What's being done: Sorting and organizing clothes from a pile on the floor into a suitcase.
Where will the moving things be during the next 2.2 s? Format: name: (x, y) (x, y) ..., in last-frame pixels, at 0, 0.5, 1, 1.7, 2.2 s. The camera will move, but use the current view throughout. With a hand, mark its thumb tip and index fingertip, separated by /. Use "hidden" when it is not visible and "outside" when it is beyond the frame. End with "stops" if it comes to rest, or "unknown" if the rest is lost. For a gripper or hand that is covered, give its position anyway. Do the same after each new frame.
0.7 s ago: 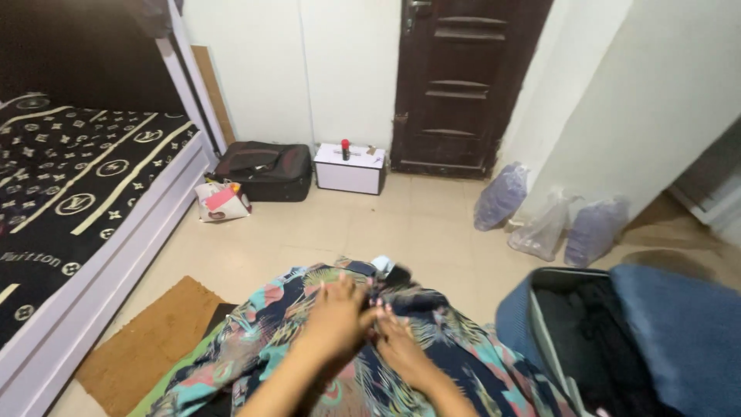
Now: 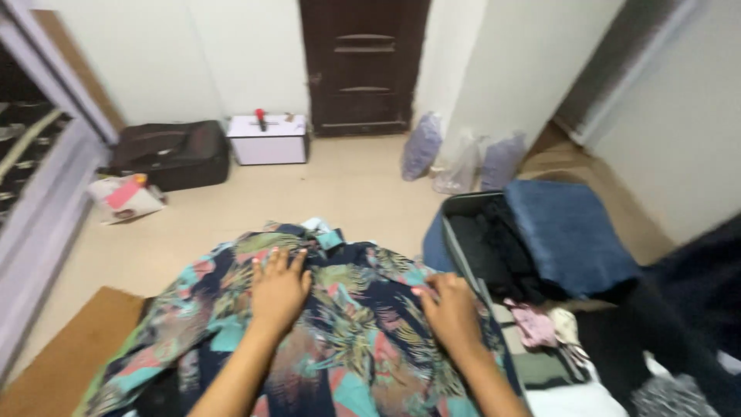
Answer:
navy tropical-print long-sleeve shirt: (318, 330) (335, 332) (315, 323) (344, 299) (332, 300)
left hand: (309, 271)/(302, 248) (383, 247)/(386, 238) (386, 241)/(379, 241) (375, 204)/(367, 204) (377, 214)/(367, 215)
right hand: (412, 292)/(423, 282) (509, 273)/(509, 282) (522, 347)/(518, 300) (634, 286)/(597, 268) (626, 268)/(621, 277)

